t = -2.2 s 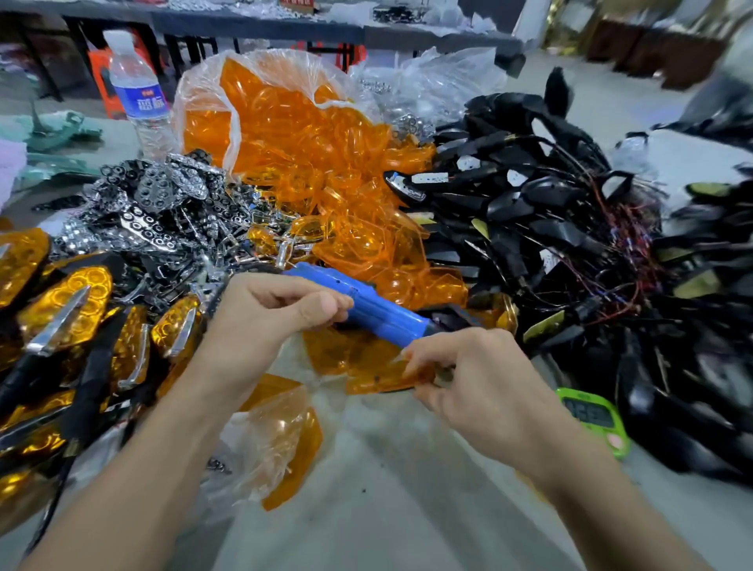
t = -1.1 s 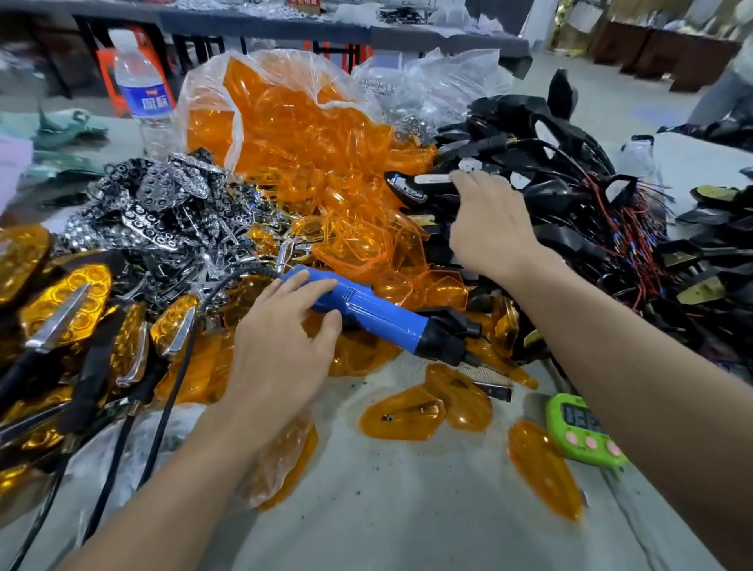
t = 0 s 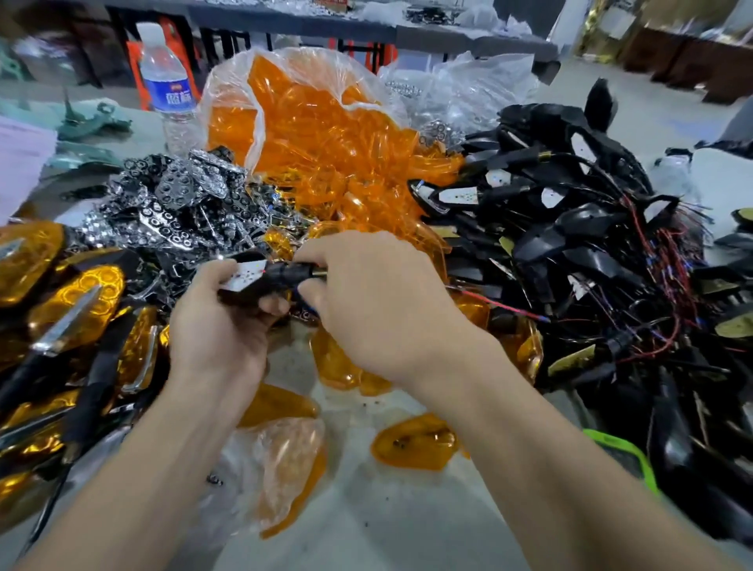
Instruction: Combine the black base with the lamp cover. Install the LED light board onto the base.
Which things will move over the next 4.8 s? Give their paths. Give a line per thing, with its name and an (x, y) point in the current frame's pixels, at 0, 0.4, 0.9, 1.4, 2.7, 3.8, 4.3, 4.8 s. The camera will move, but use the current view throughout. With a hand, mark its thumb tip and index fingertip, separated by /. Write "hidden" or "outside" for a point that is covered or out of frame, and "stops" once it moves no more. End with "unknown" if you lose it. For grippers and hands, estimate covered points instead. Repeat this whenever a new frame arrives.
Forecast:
black lamp base with cable: (256, 280) (305, 297) (326, 306) (333, 317) (287, 311) (309, 308) (319, 327) (330, 322)
chrome perforated LED reflector plate: hidden hidden hidden hidden hidden (334, 313) (319, 320) (327, 311)
left hand: (239, 266)/(252, 270) (297, 270)/(308, 270) (319, 299)/(341, 289) (329, 298)/(346, 278) (276, 291)/(287, 297) (314, 287)/(332, 281) (316, 297)/(333, 283) (324, 304)/(342, 285)
right hand: (303, 279)/(299, 277) (304, 334)/(326, 349) (332, 306)/(324, 315) (339, 305)/(333, 318) (242, 217)/(245, 218) (341, 303)/(340, 289) (327, 310)/(319, 289) (338, 299)/(333, 287)

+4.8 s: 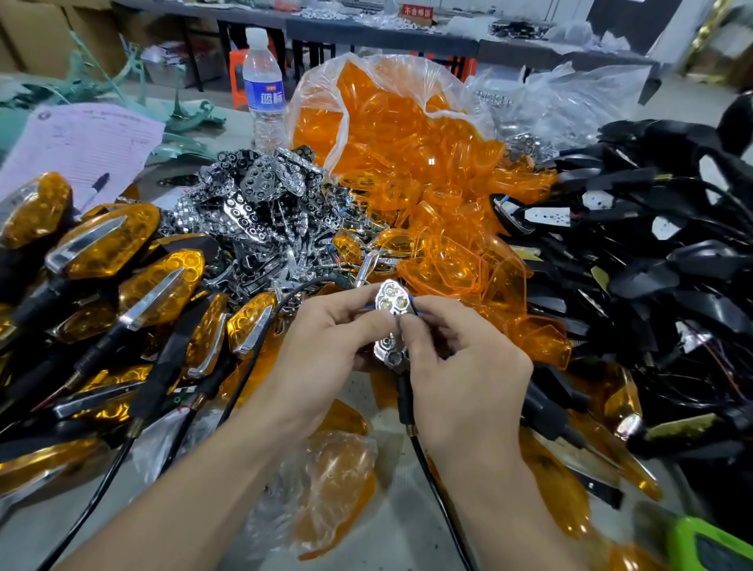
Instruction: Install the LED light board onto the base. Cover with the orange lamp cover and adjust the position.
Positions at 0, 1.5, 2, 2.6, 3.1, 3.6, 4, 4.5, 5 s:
black lamp base with cable: (395, 337) (373, 334) (383, 340) (387, 347) (384, 346) (378, 345) (365, 324) (377, 331) (380, 341)
chrome perforated LED reflector plate: (393, 324) (371, 315) (381, 323) (385, 329) (380, 327) (376, 326) (360, 304) hidden hidden
orange lamp cover with chrome strip: (457, 489) (457, 489) (457, 489) (457, 489) (423, 429) (436, 414) (376, 328) (396, 329) (381, 338)
left hand: (392, 316)/(412, 298) (372, 292)/(390, 292) (389, 332)/(402, 304) (388, 335)/(403, 312) (385, 334)/(399, 309) (381, 333)/(393, 304) (381, 329)/(393, 300) (376, 310)/(397, 290) (384, 304)/(397, 292)
right hand: (407, 313)/(403, 299) (375, 340)/(364, 292) (420, 334)/(407, 316) (462, 426)/(441, 416) (437, 424)/(435, 425) (429, 430)/(442, 394) (372, 346)/(375, 310) (383, 350)/(409, 289) (368, 366)/(399, 308)

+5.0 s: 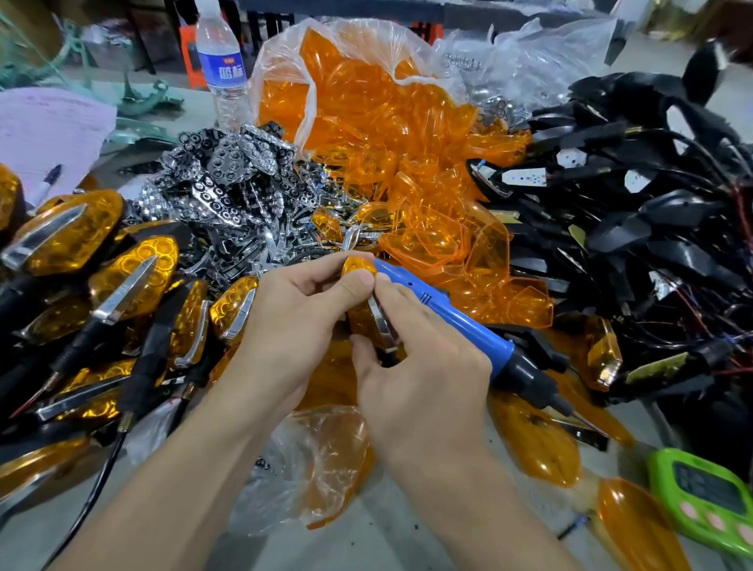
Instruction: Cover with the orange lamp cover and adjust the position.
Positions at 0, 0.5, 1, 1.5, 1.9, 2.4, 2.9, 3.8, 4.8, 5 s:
black lamp base with cable: (368, 312) (377, 320) (385, 323) (390, 317) (390, 320) (382, 297) (387, 293) (449, 278) (413, 289) (404, 292)
orange lamp cover with chrome strip: (369, 304) (363, 303) (375, 307) (379, 300) (393, 298) (413, 285) (422, 290) (481, 265) (417, 315) (404, 312)
left hand: (369, 275)/(381, 261) (365, 281)/(382, 264) (368, 283)/(389, 273) (364, 266)/(381, 257) (386, 270)/(391, 240) (422, 282)/(418, 265) (406, 273)/(416, 252) (426, 296)/(411, 243) (378, 276)/(414, 248) (379, 273)/(410, 248)
right hand: (358, 339)/(384, 278) (374, 295)/(364, 265) (381, 295)/(377, 255) (379, 328)/(388, 263) (386, 306)/(362, 287) (417, 294)/(381, 289) (409, 301)/(377, 278) (448, 270)/(425, 251) (383, 339)/(411, 256) (381, 335)/(399, 260)

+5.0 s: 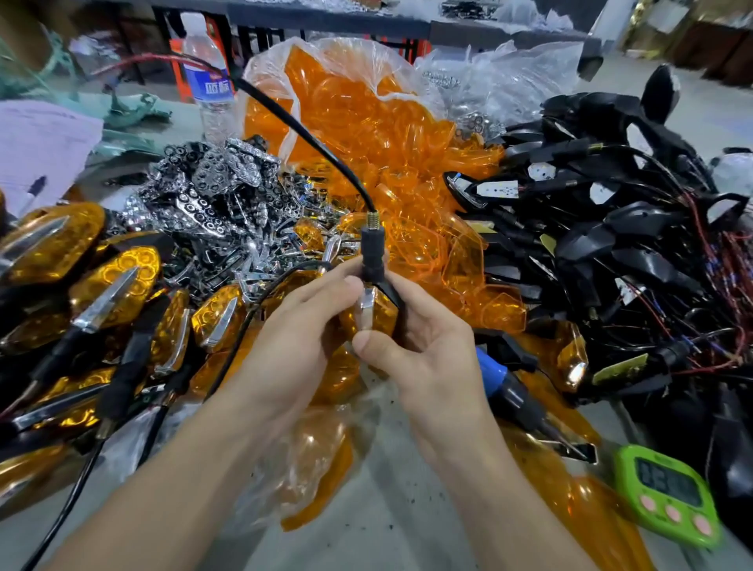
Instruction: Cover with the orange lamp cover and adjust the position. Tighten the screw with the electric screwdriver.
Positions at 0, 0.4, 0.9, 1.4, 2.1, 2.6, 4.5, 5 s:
black lamp base with cable: (379, 299) (362, 305) (371, 300) (359, 297) (414, 294) (391, 283) hidden hidden
orange lamp cover with chrome strip: (369, 318) (352, 328) (362, 318) (352, 315) (407, 309) (380, 306) hidden hidden
left hand: (354, 281)/(385, 258) (342, 286)/(361, 287) (352, 288)/(382, 285) (384, 301)/(392, 286) (394, 311)/(415, 278) (382, 325)/(371, 262) unknown
right hand: (357, 341)/(374, 269) (335, 349)/(358, 273) (340, 349)/(359, 280) (344, 342)/(356, 281) (397, 305)/(402, 269) (417, 294)/(411, 269) (232, 435)/(212, 443) (230, 410)/(238, 422)

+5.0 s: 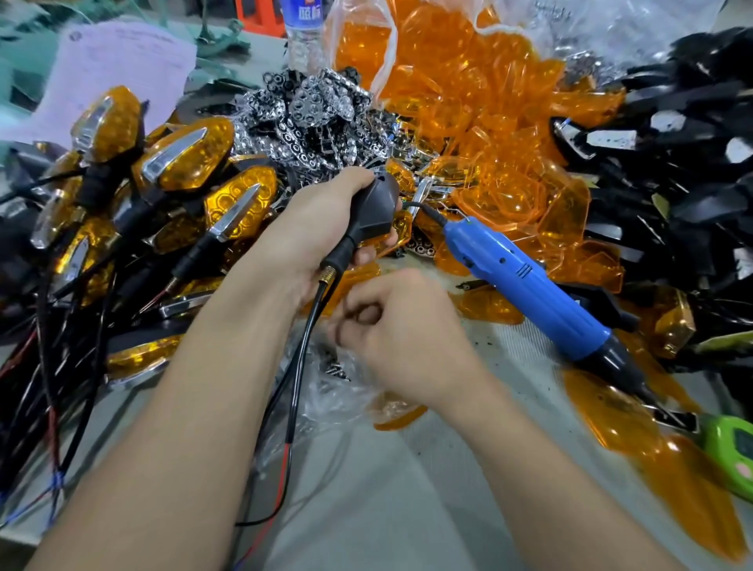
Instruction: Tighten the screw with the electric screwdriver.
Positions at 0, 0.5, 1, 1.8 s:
black lamp base with cable: hidden (402, 221) (427, 230) (444, 256)
right hand: (335, 328)/(346, 338) (444, 259)/(447, 261) (458, 257)/(460, 232) (488, 231)/(503, 221)

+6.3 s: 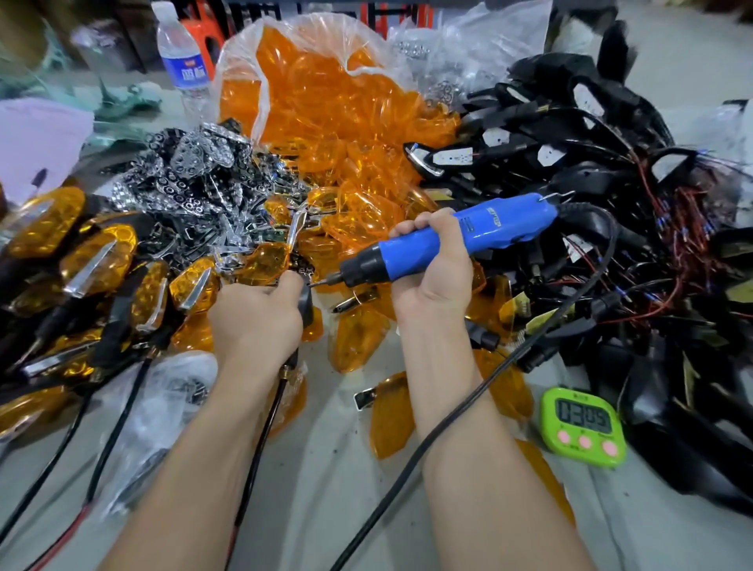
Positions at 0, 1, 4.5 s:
blue electric screwdriver: (447, 239) (426, 230) (400, 215)
black lamp base with cable: (302, 306) (261, 282) (206, 258)
left hand: (292, 273)/(291, 321) (261, 258)/(265, 315) (191, 208)/(203, 273)
right hand: (416, 216)/(422, 217) (370, 238)/(403, 204) (385, 167)/(376, 174)

